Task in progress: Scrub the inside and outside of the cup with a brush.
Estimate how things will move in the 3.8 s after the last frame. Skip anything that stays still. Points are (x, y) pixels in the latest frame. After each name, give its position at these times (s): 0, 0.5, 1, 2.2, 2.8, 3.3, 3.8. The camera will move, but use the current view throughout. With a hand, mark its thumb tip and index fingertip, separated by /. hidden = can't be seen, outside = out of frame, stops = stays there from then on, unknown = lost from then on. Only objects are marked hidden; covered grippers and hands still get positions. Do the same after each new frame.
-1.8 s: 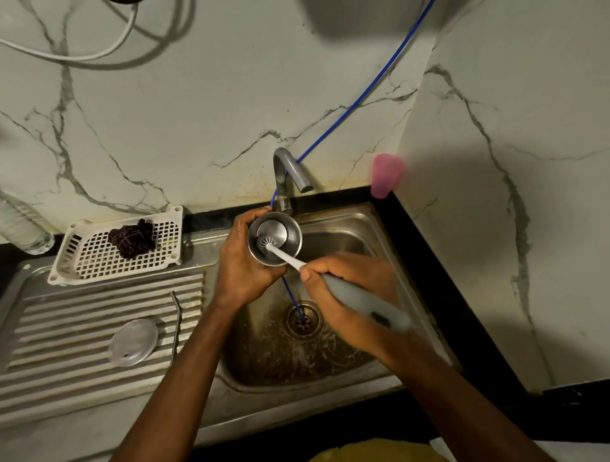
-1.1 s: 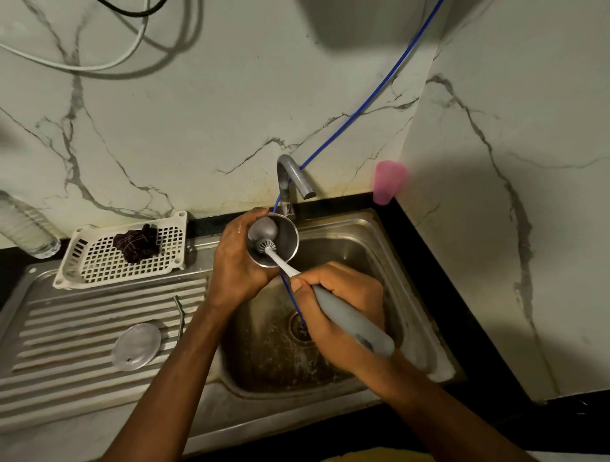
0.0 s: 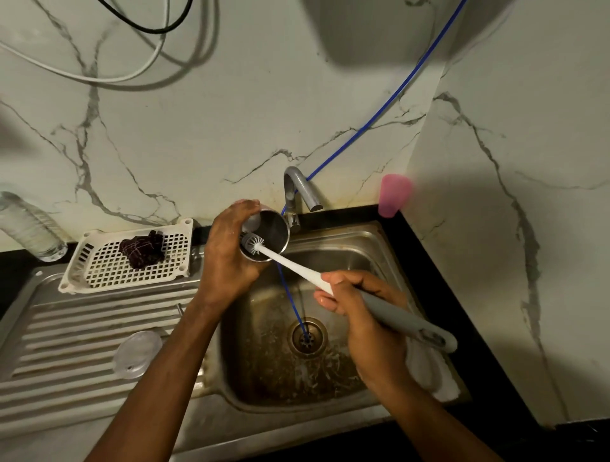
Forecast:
pink steel tumbler: (264, 234) (264, 237) (264, 248) (258, 246) (266, 248) (285, 250) (273, 244)
white bottle brush with grey handle: (341, 291) (329, 304) (357, 303) (353, 306) (329, 336) (329, 315) (326, 303)
left hand: (273, 250)/(257, 206) (276, 249)/(264, 208) (277, 264)/(255, 220) (279, 261)/(237, 223) (288, 263)/(249, 223) (302, 264)/(270, 223) (293, 257)/(259, 215)
right hand: (325, 273)/(327, 277) (316, 301)/(315, 292) (334, 279)/(333, 295) (340, 284)/(332, 289) (304, 310)/(300, 314) (312, 291)/(317, 297) (300, 303)/(311, 291)

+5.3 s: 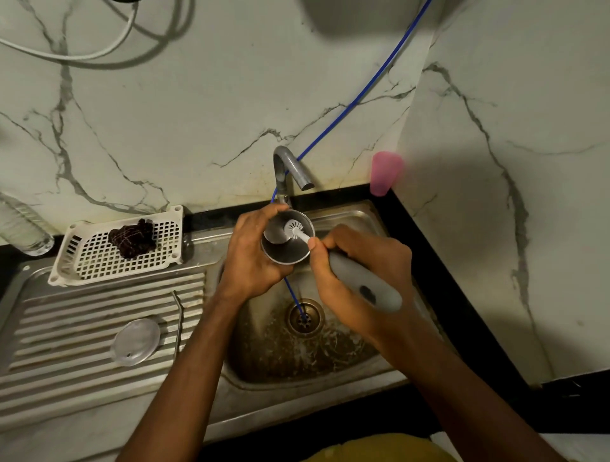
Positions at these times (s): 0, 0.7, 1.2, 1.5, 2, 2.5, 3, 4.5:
pink steel tumbler: (286, 237) (283, 223) (291, 233) (296, 242) (274, 230) (269, 223) (252, 226) (240, 224)
white bottle brush with grey handle: (338, 264) (344, 253) (365, 237) (365, 248) (345, 267) (339, 273) (336, 291) (345, 279)
left hand: (302, 258)/(285, 209) (297, 250)/(273, 195) (305, 259)/(281, 204) (311, 264)/(288, 210) (291, 250)/(266, 201) (290, 243)/(256, 193) (270, 239)/(238, 197) (253, 240)/(227, 195)
right hand: (323, 240)/(326, 260) (321, 227)/(326, 249) (340, 212)/(334, 230) (333, 222)/(329, 239) (314, 251)/(317, 264) (313, 251)/(313, 269) (316, 276)/(315, 283) (346, 265)/(330, 274)

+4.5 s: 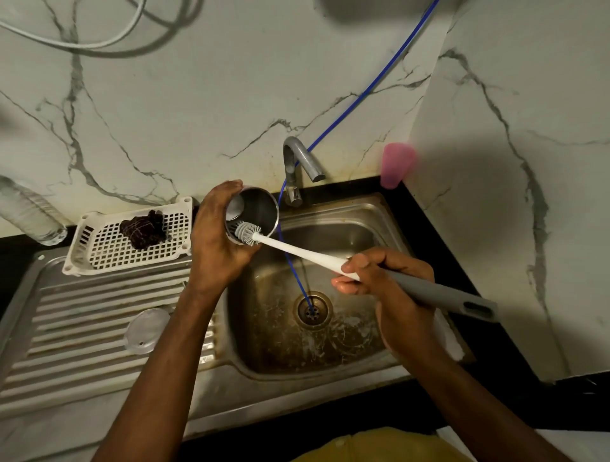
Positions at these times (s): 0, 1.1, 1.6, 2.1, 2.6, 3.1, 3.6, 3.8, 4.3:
pink steel tumbler: (251, 215) (261, 251) (267, 269) (294, 274) (298, 278) (281, 258) (273, 252) (274, 242) (287, 241)
white bottle brush with grey handle: (360, 271) (387, 258) (401, 251) (405, 213) (382, 188) (369, 216) (375, 253) (380, 262) (401, 232)
left hand: (264, 232)/(238, 186) (270, 279)/(265, 221) (277, 297)/(278, 237) (292, 307)/(292, 247) (298, 311)/(296, 252) (290, 287)/(279, 228) (280, 278)/(272, 222) (282, 270)/(272, 212) (295, 270)/(283, 210)
right hand: (361, 257)/(345, 267) (370, 252)/(370, 264) (386, 240)/(383, 252) (375, 190)/(382, 204) (357, 157)/(369, 174) (333, 192)/(338, 217) (341, 240)/(358, 256) (346, 242)/(357, 255) (371, 199)/(369, 231)

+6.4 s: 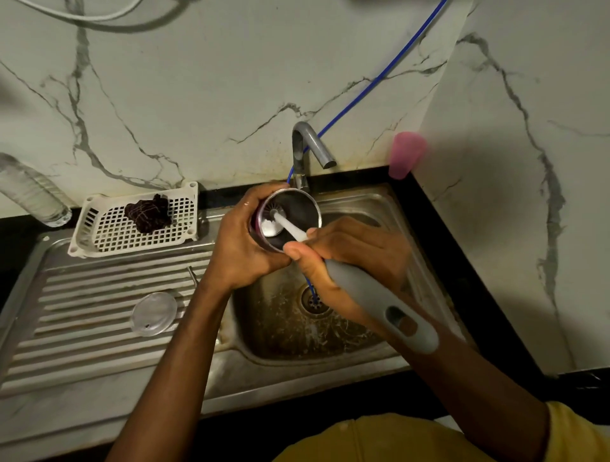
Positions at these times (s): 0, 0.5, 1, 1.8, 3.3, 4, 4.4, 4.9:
pink steel tumbler: (287, 220) (285, 221) (282, 222) (295, 237) (308, 221) (300, 216) (282, 210) (280, 211)
white bottle brush with grey handle: hidden hidden (355, 242) (367, 222) (385, 226) (362, 239) (339, 241) (372, 195)

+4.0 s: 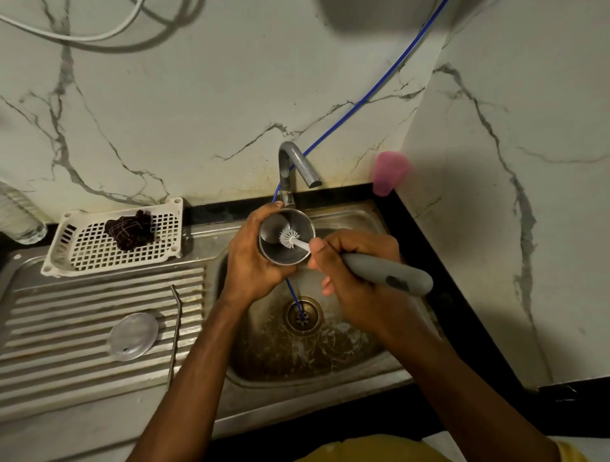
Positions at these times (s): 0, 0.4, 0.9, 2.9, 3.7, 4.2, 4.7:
pink steel tumbler: (286, 236) (268, 231) (266, 231) (254, 227) (267, 224) (257, 221) (265, 232)
white bottle brush with grey handle: (347, 262) (324, 265) (356, 220) (308, 263) (378, 203) (349, 236) (386, 188)
left hand: (308, 254)/(279, 205) (284, 242)/(262, 204) (281, 250)/(267, 201) (266, 238)/(252, 200) (274, 247)/(267, 197) (265, 244)/(252, 195) (266, 250)/(263, 202)
right hand: (317, 237)/(322, 264) (287, 241)/(287, 270) (328, 189)/(321, 219) (261, 243)/(275, 274) (353, 170)/(352, 204) (306, 209)/(319, 247) (398, 143)/(393, 178)

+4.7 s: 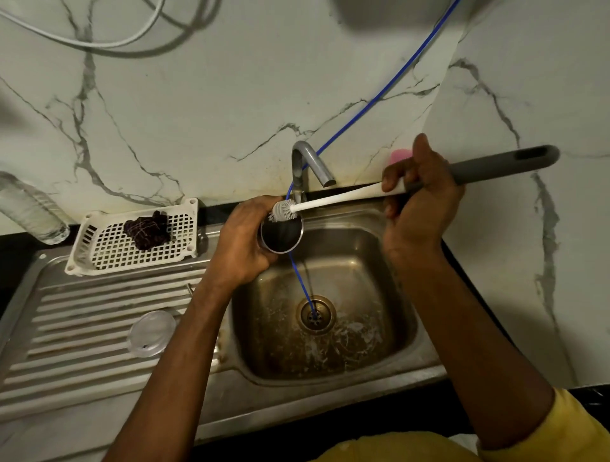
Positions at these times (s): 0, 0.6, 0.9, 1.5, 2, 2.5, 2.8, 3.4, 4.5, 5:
pink steel tumbler: (280, 231) (270, 232) (268, 237) (262, 235) (262, 237) (269, 242) (270, 241) (279, 243) (281, 241) (271, 238)
white bottle brush with grey handle: (405, 186) (433, 224) (391, 236) (329, 270) (336, 268) (335, 271) (333, 269) (342, 261) (332, 262) (344, 259)
left hand: (281, 248)/(278, 201) (293, 258)/(261, 210) (281, 244)/(251, 208) (276, 230)/(252, 202) (272, 222)/(250, 203) (275, 225)/(257, 210) (270, 224)/(255, 209) (282, 227)/(267, 211) (280, 225)/(265, 214) (265, 222)/(255, 213)
right hand: (417, 140)/(412, 175) (484, 195)/(437, 203) (392, 232)/(392, 229) (361, 311)/(326, 289) (356, 302)/(350, 264) (357, 296)/(344, 270) (354, 293)/(343, 267) (369, 292)/(359, 265) (360, 289)/(352, 259) (370, 285)/(358, 263)

